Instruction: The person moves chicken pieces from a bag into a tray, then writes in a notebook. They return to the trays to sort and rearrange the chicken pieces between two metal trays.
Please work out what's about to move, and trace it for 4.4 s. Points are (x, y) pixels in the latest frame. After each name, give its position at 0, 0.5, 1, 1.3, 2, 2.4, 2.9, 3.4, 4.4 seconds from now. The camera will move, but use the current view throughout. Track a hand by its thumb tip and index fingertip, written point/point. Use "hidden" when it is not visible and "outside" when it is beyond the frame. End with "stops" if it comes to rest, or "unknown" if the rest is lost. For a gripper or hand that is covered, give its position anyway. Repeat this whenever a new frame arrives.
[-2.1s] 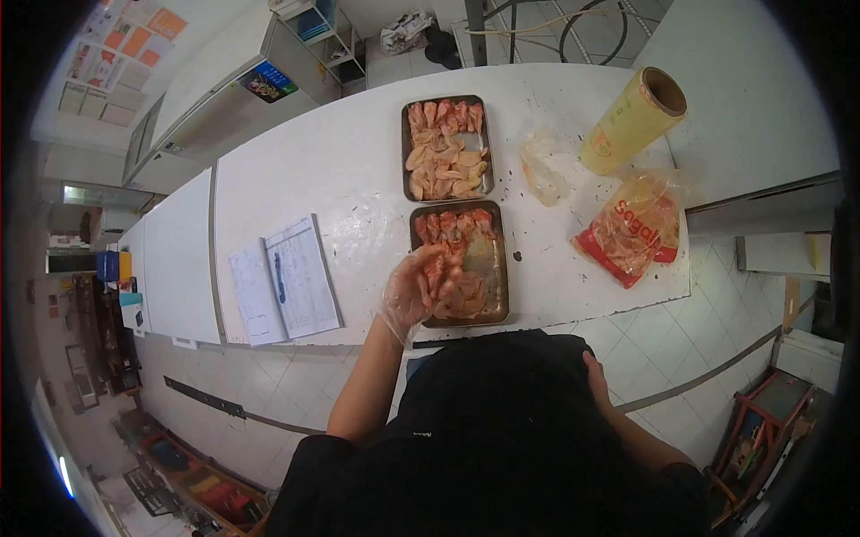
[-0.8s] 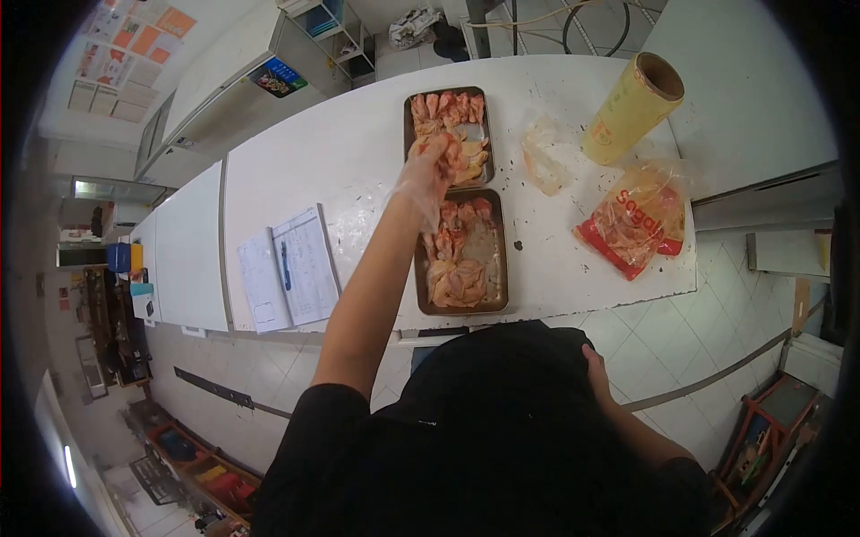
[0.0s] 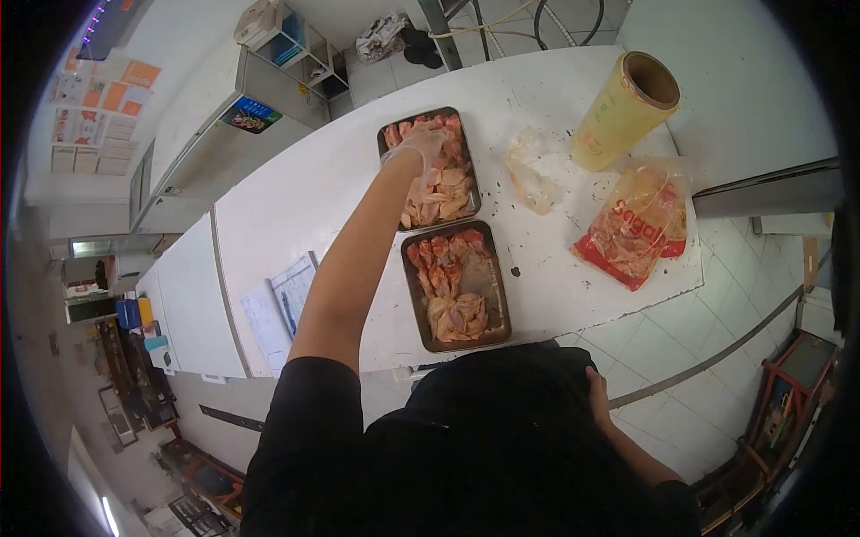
handful of pale chicken wings: hidden hidden hidden hidden hidden hidden (434, 199) (434, 199) (455, 271)
left hand: (450, 147)/(451, 131) (432, 139)/(424, 139) (437, 183)/(433, 173) (452, 191)/(450, 186) (450, 186)/(454, 181) (454, 185)/(452, 175) (422, 174)/(433, 155) (424, 174)/(419, 169) (463, 278)/(467, 268)

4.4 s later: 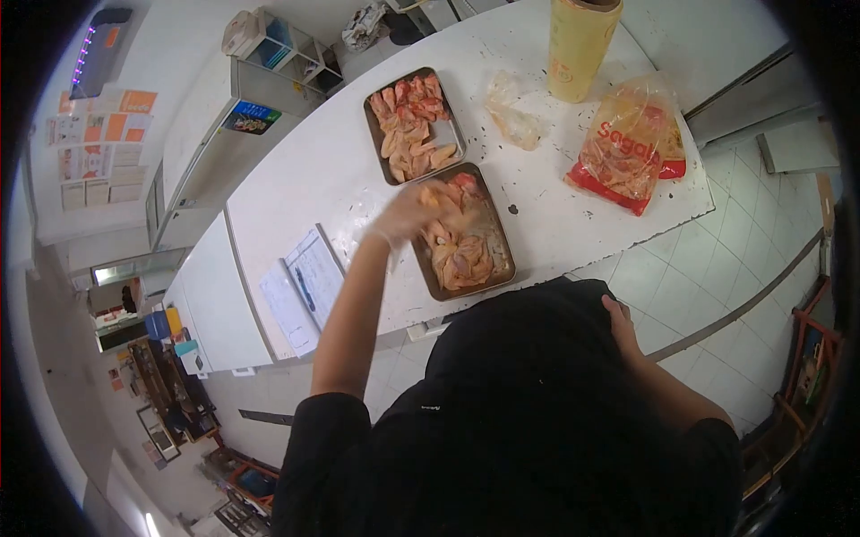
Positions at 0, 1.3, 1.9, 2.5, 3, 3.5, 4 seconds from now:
handful of pale chicken wings: (438, 200) (485, 259) stops
pale raw chicken wing: hidden (448, 261) (459, 265) (460, 260) (465, 261) (447, 262) (427, 262)
left hand: (451, 211)/(455, 202) (449, 258)/(442, 245) (471, 270)/(474, 257) (463, 265)/(452, 252) (467, 259)/(460, 251) (485, 256)/(475, 242) (428, 245)/(437, 238)
right hand: (608, 295)/(606, 298) (619, 306)/(615, 307) stops

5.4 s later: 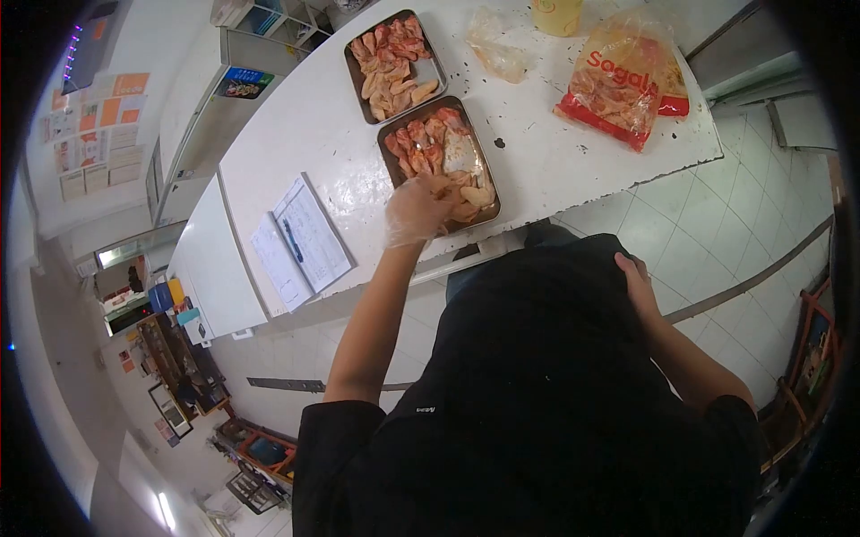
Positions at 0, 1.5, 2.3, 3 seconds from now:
left hand: (452, 195)/(436, 185) (415, 42)/(413, 34) (400, 51)/(361, 34) (403, 64)/(364, 45)
right hand: (619, 254)/(621, 257) (628, 278)/(621, 283) (630, 250)/(620, 255) (628, 257)/(609, 263)

